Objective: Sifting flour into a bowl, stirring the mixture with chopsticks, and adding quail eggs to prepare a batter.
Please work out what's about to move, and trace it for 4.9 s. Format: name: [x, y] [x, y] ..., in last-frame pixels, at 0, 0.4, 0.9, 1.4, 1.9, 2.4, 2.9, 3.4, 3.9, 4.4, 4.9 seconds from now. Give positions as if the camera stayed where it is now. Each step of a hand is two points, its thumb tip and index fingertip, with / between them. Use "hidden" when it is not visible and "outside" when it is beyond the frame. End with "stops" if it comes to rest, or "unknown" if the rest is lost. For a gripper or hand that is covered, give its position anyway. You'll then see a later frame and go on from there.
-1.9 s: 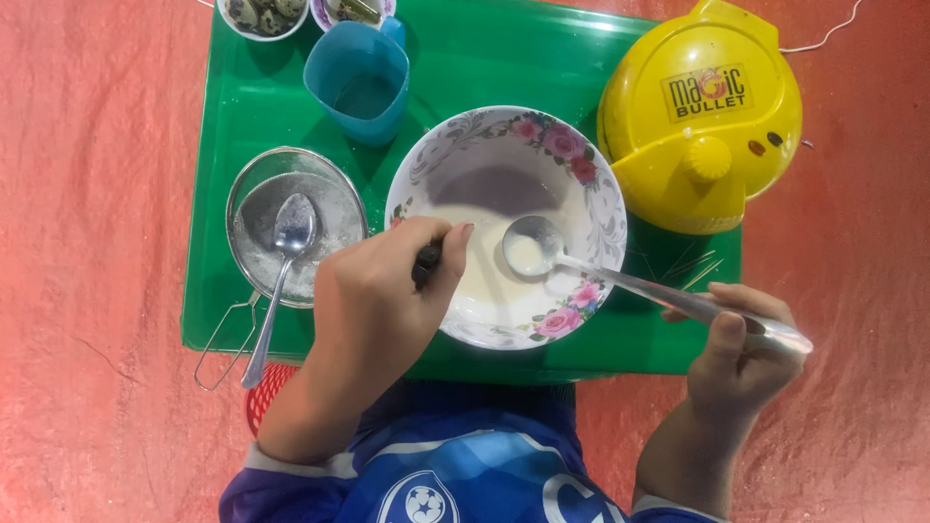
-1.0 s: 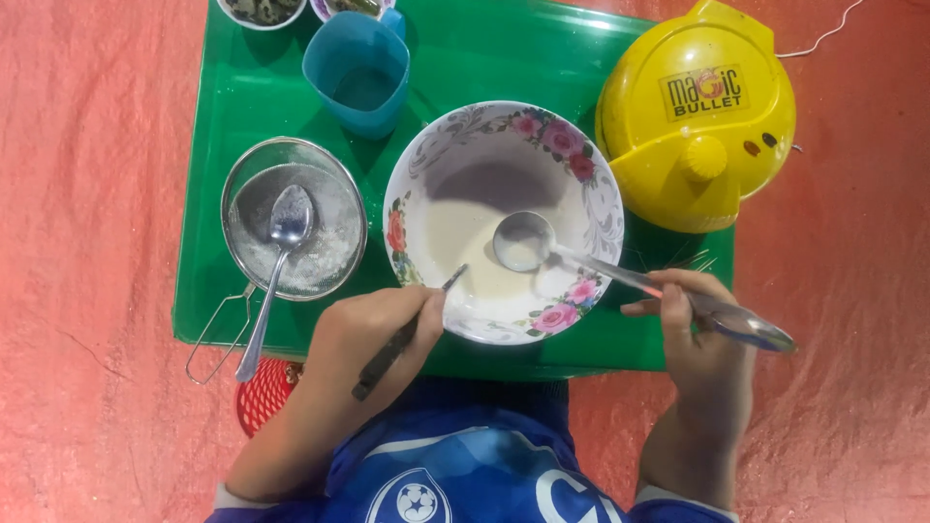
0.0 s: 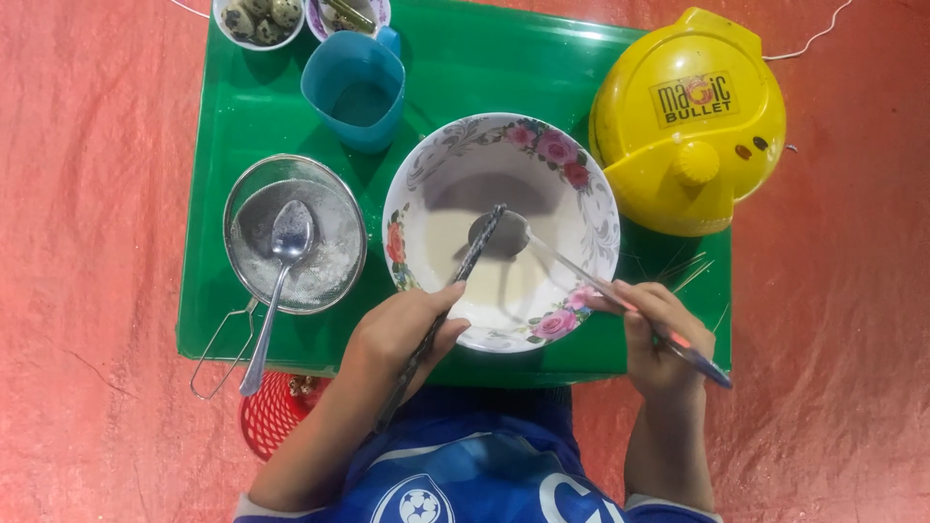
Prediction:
steel ladle: [599, 286] [604, 282] [607, 284] [610, 284] [606, 287] [605, 289] [598, 294] [596, 298] [569, 285] [570, 272] [578, 283]
pair of dark chopsticks: [440, 318] [448, 312] [476, 304] [472, 309] [472, 308] [466, 300] [456, 303] [450, 303] [438, 311] [436, 319] [430, 331]
left hand: [464, 320]/[463, 289] [474, 312]/[474, 283] [501, 297]/[500, 276] [497, 302]/[499, 284] [504, 306]/[502, 285] [495, 291]/[500, 276] [485, 288]/[490, 273] [481, 284]/[485, 271] [465, 297]/[466, 277] [462, 306]/[463, 285] [460, 320]/[458, 311]
right hand: [635, 310]/[611, 285] [659, 295]/[631, 284] [660, 286]/[628, 285] [665, 285]/[631, 283] [654, 292]/[629, 288] [646, 296]/[624, 291] [627, 309]/[613, 302] [623, 312]/[607, 303] [588, 328]/[573, 306] [599, 336]/[588, 316] [610, 315]/[593, 294]

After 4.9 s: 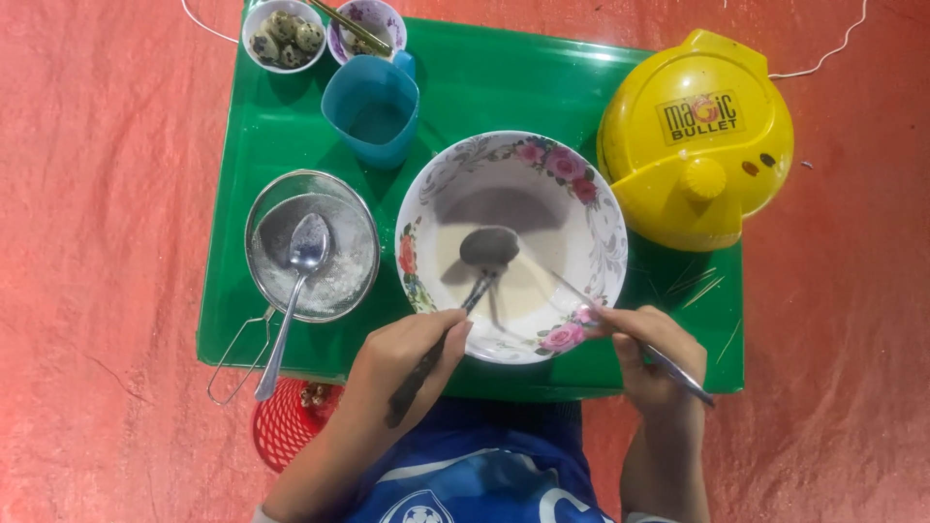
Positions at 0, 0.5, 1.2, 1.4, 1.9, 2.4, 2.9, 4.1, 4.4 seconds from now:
steel ladle: [584, 301] [575, 274] [593, 257] [564, 298] [597, 306] [618, 313] [633, 291] [520, 289] [588, 298]
pair of dark chopsticks: [439, 346] [450, 363] [455, 369] [460, 373] stops
left hand: [468, 335]/[467, 327] [476, 347]/[477, 346] [480, 354]/[482, 359] [487, 357]/[490, 359] [483, 363]/[486, 356] [486, 369]/[481, 363] [482, 366]/[480, 355] stops
right hand: [616, 333]/[600, 312] [592, 307]/[582, 291] [627, 296]/[618, 275] [598, 314]/[586, 298] [628, 310]/[612, 298] [651, 315]/[633, 309] [670, 308]/[654, 293] [549, 344]/[534, 324] [599, 333]/[588, 325]

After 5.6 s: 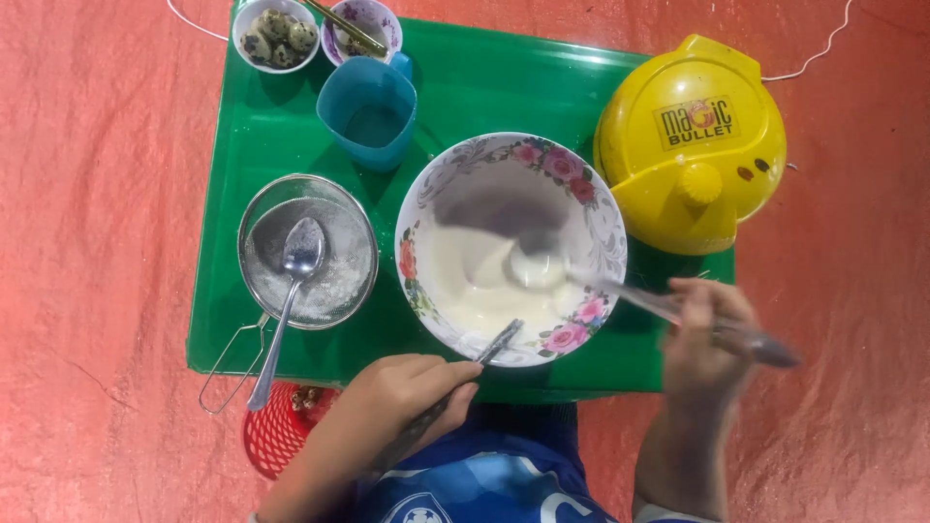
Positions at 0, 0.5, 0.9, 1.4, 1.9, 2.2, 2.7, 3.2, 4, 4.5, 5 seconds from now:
steel ladle: [642, 299] [607, 278] [627, 302] [614, 310] [533, 284] [618, 322] [593, 319] [607, 323] [613, 337] [612, 313] [574, 272]
pair of dark chopsticks: [458, 388] [459, 382] [453, 381] [452, 376] [473, 378] [461, 374] [413, 345] [421, 343] [443, 353] [454, 361] [472, 381]
left hand: [472, 390]/[479, 374] [479, 377]/[484, 363] [471, 376]/[478, 365] [474, 371]/[478, 363] [496, 370]/[506, 360] [481, 367]/[486, 352] [432, 333]/[431, 309] [442, 332]/[440, 305] [462, 344]/[464, 322] [471, 357]/[473, 333] [484, 381]/[492, 363]
right hand: [686, 298]/[667, 290] [632, 308]/[615, 292] [665, 297]/[642, 291] [638, 327]/[618, 314] [551, 338]/[540, 309] [625, 342]/[626, 331] [637, 310]/[636, 276] [650, 378]/[643, 363] [660, 431]/[668, 416] [632, 348]/[631, 327] [583, 303]/[586, 288]

